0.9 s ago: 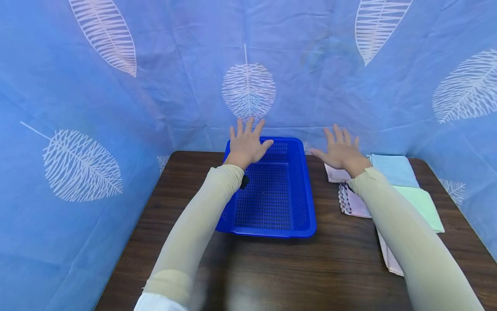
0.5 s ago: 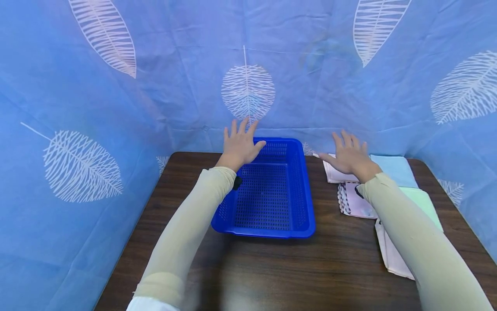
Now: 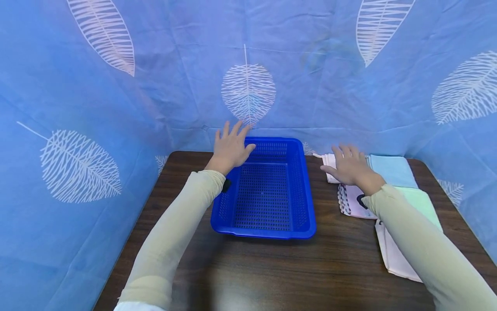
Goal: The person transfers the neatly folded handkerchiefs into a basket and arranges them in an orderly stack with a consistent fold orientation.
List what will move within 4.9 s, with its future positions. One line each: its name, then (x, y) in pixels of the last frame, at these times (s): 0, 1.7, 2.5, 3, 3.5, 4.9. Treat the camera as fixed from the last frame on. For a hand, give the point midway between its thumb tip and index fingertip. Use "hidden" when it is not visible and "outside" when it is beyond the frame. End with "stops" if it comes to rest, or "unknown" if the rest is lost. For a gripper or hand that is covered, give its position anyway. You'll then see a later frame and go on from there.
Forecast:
left hand: (258, 134) (235, 157) stops

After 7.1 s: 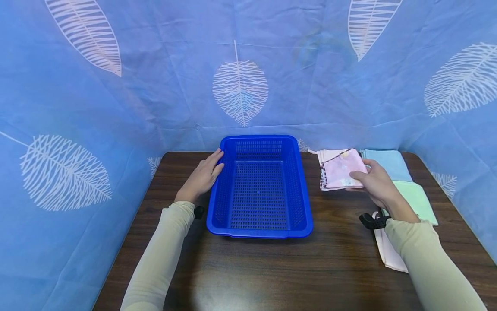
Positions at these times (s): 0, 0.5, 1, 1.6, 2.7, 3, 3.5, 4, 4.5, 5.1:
pink handkerchief with dark-striped trim: (343, 170) (339, 161) (331, 154) (322, 149) (290, 142) (283, 140) (274, 138) (265, 139) (258, 146) (256, 154)
right hand: (362, 164) (358, 155) (349, 148) (341, 143) (308, 137) (301, 137) (291, 136) (282, 137) (277, 143) (272, 150)

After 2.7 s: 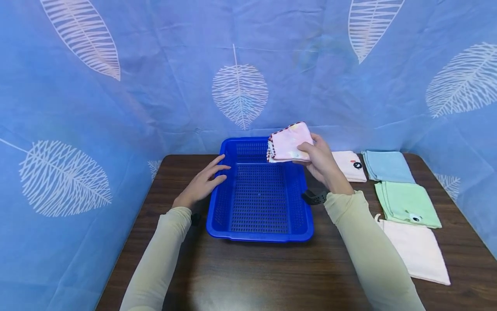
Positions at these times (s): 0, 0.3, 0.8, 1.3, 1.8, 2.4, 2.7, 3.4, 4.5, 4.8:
pink handkerchief with dark-striped trim: (290, 144) (284, 142) (275, 141) (266, 141) (258, 148) (257, 156) (256, 160) (257, 169) stops
right hand: (309, 139) (301, 139) (291, 138) (282, 139) (277, 146) (272, 153) (269, 155) (273, 165) (271, 167) (267, 167)

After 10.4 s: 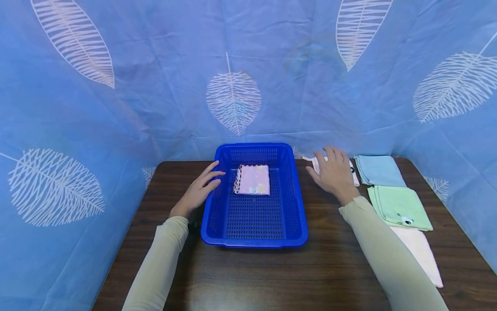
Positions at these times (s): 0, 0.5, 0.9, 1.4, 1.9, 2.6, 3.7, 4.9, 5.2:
right hand: (318, 160) (327, 165) (332, 167) (341, 171) (341, 174) (347, 176) (348, 179) stops

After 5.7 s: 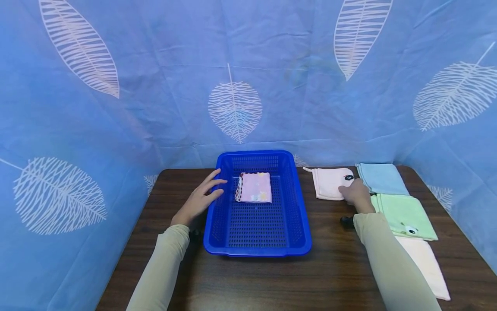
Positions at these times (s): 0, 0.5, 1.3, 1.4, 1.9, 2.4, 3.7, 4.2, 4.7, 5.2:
pale pink handkerchief with black patch: (335, 183) (336, 183) (338, 184) (338, 183) (338, 177) (338, 172) (328, 160) (315, 158) (302, 155) (293, 156)
right hand: (353, 190) (355, 187) (359, 185) (358, 184) (359, 178) (360, 173) (348, 162) (336, 160) (322, 157) (313, 157)

